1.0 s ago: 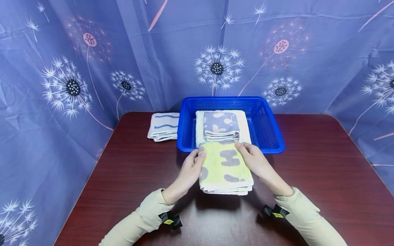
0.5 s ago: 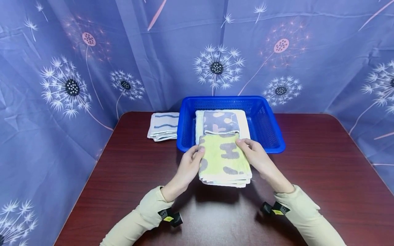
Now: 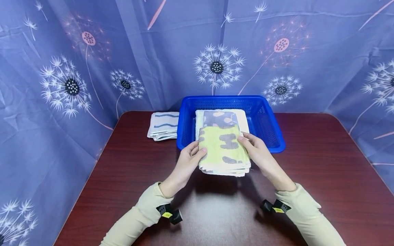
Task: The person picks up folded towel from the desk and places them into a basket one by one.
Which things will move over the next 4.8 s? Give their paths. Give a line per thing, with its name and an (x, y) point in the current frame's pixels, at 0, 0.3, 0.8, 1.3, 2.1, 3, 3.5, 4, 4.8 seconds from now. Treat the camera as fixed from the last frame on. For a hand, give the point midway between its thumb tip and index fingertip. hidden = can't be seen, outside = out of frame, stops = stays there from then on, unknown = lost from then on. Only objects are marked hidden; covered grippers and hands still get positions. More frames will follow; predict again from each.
yellow-green towel with gray pattern: (223, 150) (222, 144) (222, 138) (221, 133) (220, 125) (219, 120) (219, 118) stops
left hand: (207, 145) (205, 141) (204, 136) (205, 132) (206, 125) (208, 121) (209, 120) (208, 118) (206, 118)
right hand: (240, 135) (240, 133) (241, 131) (240, 129) (239, 124) (238, 120) (237, 118) stops

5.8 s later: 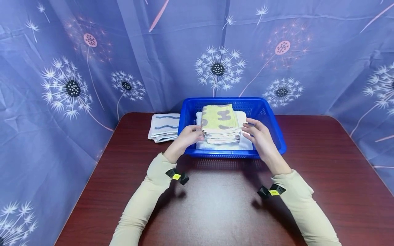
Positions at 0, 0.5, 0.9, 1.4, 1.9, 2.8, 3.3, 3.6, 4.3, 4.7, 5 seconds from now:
left hand: (204, 130) (203, 133) (198, 130) (184, 125) (169, 129) (156, 131) (153, 128) (151, 128) (152, 126) (154, 127) (155, 127)
right hand: (249, 123) (254, 127) (271, 125) (281, 126) (282, 130) (280, 133) stops

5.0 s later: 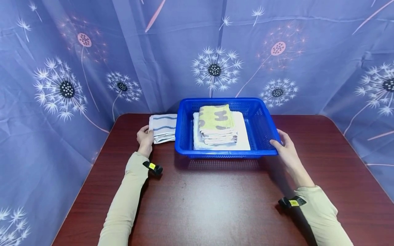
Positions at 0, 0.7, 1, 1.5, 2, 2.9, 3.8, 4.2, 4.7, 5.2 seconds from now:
white towel with blue wavy stripes: (164, 128) (163, 129) (163, 129) (161, 130) (160, 132) (156, 140) (155, 148) (155, 151) (156, 154) (156, 157)
left hand: (152, 128) (153, 130) (152, 131) (150, 133) (148, 135) (143, 141) (141, 148) (140, 150) (141, 154) (141, 156)
right hand: (274, 134) (275, 134) (275, 134) (276, 134) (274, 134) (271, 142) stops

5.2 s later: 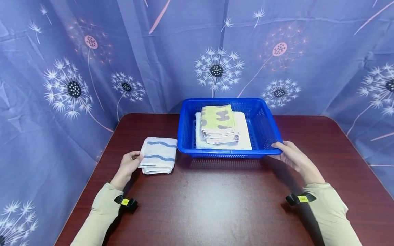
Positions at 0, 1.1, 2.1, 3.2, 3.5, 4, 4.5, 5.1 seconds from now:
white towel with blue wavy stripes: (158, 155) (160, 166) (166, 176) (177, 181) (178, 182) (183, 183) (189, 184) (193, 185)
left hand: (144, 155) (146, 164) (153, 169) (165, 171) (167, 171) (171, 174) (175, 176) (179, 176)

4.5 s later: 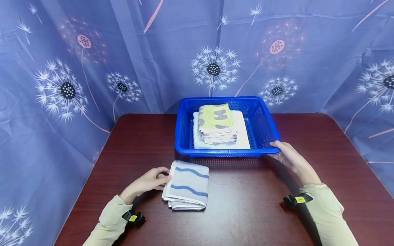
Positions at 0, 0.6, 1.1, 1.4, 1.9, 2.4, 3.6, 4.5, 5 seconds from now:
white towel with blue wavy stripes: (187, 184) (191, 186) (192, 185) (195, 186) (198, 187) (201, 187) (211, 188) (218, 187) (219, 186)
left hand: (173, 176) (177, 177) (178, 177) (180, 178) (183, 180) (185, 179) (194, 180) (201, 178) (200, 178)

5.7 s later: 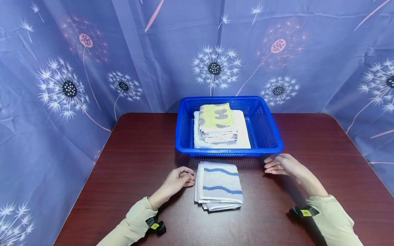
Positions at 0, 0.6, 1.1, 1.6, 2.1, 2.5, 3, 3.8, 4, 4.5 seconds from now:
left hand: (194, 176) (196, 176) (200, 176) (202, 168) (204, 168) (204, 168) (205, 166) (206, 165) stops
right hand: (272, 161) (251, 169) (241, 172) (235, 171) (235, 167) (234, 166) (235, 164) (236, 163) stops

